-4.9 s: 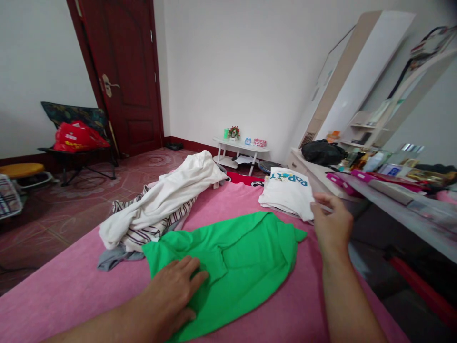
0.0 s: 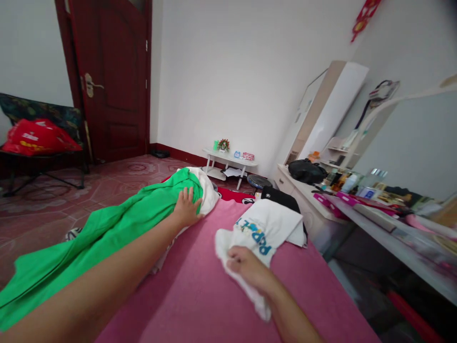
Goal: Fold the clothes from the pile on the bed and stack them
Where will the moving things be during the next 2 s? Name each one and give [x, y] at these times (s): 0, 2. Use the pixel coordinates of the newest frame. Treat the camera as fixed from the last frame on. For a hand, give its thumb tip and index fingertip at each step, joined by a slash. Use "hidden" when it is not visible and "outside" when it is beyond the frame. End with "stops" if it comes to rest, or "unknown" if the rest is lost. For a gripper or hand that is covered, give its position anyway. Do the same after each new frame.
white T-shirt with blue lettering: [258, 238] [224, 310]
left hand: [205, 214]/[202, 198] [180, 337]/[187, 330]
right hand: [233, 268]/[229, 269] [253, 286]/[243, 273]

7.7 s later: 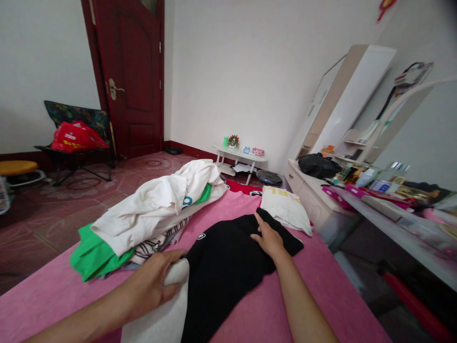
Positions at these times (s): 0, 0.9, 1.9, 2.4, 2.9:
black shirt with white panels: [221, 262] [220, 268] [221, 274] [198, 229] [232, 241]
left hand: [176, 281]/[191, 258] outside [189, 286]/[205, 267] unknown
right hand: [254, 235]/[256, 213] [303, 207]/[304, 205] [238, 263]/[231, 242] [273, 225]/[278, 223] [311, 208]/[330, 199]

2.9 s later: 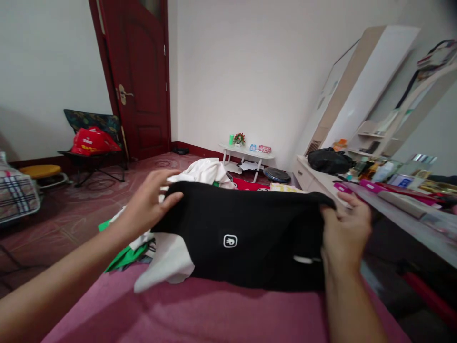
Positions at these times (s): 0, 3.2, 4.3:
black shirt with white panels: [239, 238] [139, 215] [171, 191]
left hand: [182, 197]/[180, 178] [116, 219]/[121, 174] [169, 221]/[171, 196]
right hand: [320, 205]/[341, 195] [235, 178]/[231, 161] [221, 172]/[222, 168]

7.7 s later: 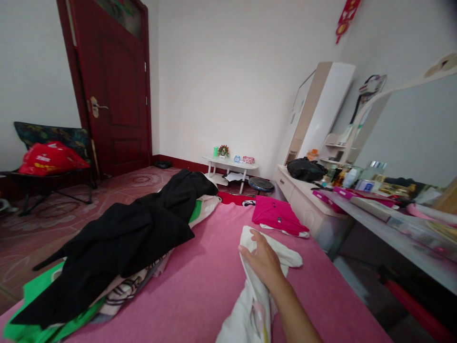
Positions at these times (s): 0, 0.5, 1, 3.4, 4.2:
white T-shirt with yellow and pink lettering: [257, 291] [209, 279] [249, 315] [242, 309] [178, 307]
right hand: [244, 246]/[251, 231] [296, 225]/[295, 226] [342, 231]/[339, 229] unknown

